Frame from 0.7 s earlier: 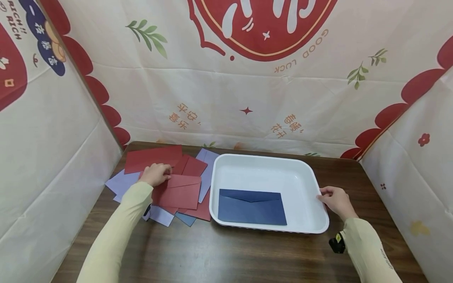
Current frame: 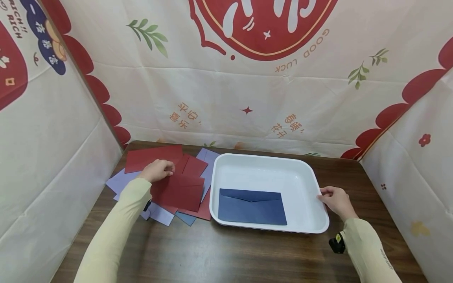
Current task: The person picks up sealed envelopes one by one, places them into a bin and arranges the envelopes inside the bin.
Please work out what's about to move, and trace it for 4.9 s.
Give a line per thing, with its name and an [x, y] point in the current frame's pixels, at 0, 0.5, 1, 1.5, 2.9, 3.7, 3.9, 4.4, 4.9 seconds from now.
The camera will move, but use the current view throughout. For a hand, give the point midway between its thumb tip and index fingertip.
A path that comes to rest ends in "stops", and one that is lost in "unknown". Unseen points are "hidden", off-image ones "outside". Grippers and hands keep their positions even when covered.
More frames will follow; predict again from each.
red envelope: [176, 191] [176, 185] [176, 179] [168, 175] [220, 169] [245, 178] [248, 180] [254, 188] [256, 197]
left hand: [180, 173] [178, 170] [179, 164] [171, 159] [226, 153] [249, 161] [253, 163] [259, 172] [261, 180]

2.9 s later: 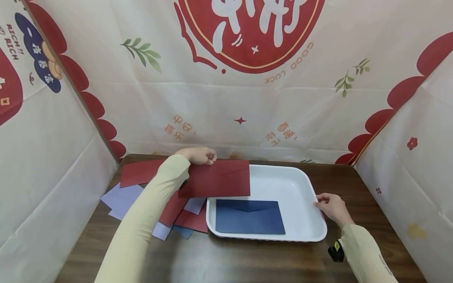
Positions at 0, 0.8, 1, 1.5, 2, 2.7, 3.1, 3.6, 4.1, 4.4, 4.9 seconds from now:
red envelope: [214, 178] [240, 187] [244, 189] [250, 196] [252, 205] [250, 218] stops
left hand: [220, 162] [244, 169] [247, 171] [254, 179] [256, 188] [257, 200] stops

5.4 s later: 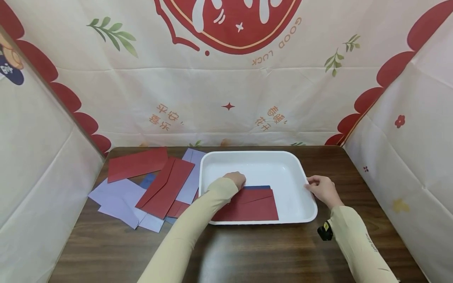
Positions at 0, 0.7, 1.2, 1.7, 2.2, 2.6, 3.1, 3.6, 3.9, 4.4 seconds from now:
red envelope: [167, 186] [167, 186] [167, 186] [167, 186] [167, 186] [167, 186] [160, 192] stops
left hand: [244, 189] [243, 190] [244, 189] [240, 183] [219, 172] [196, 169] [179, 175] [180, 182] stops

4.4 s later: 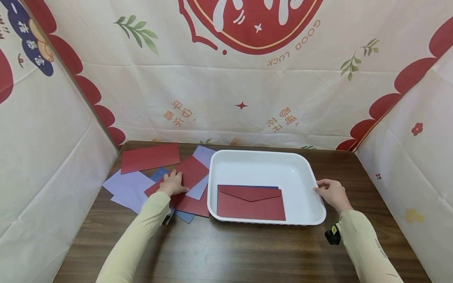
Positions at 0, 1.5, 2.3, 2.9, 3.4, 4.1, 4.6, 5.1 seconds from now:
left hand: [192, 180] [186, 187] [190, 176] [184, 173] [184, 174] [184, 176] [183, 175] [179, 169]

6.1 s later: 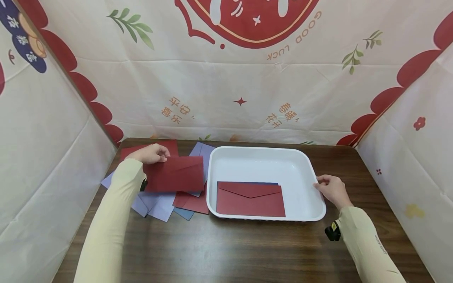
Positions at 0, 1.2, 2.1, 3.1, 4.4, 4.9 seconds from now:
red envelope: [173, 175] [194, 163] [220, 171] [243, 179] [250, 191] [251, 198]
left hand: [175, 159] [196, 148] [223, 156] [245, 163] [252, 177] [254, 183]

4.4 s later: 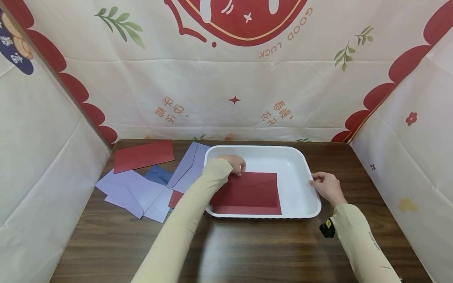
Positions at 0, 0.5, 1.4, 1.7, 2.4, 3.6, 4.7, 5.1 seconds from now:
red envelope: [245, 189] [246, 196] stops
left hand: [247, 175] [249, 181] [249, 184] [249, 185] [249, 183] [203, 154] [202, 170] [198, 174]

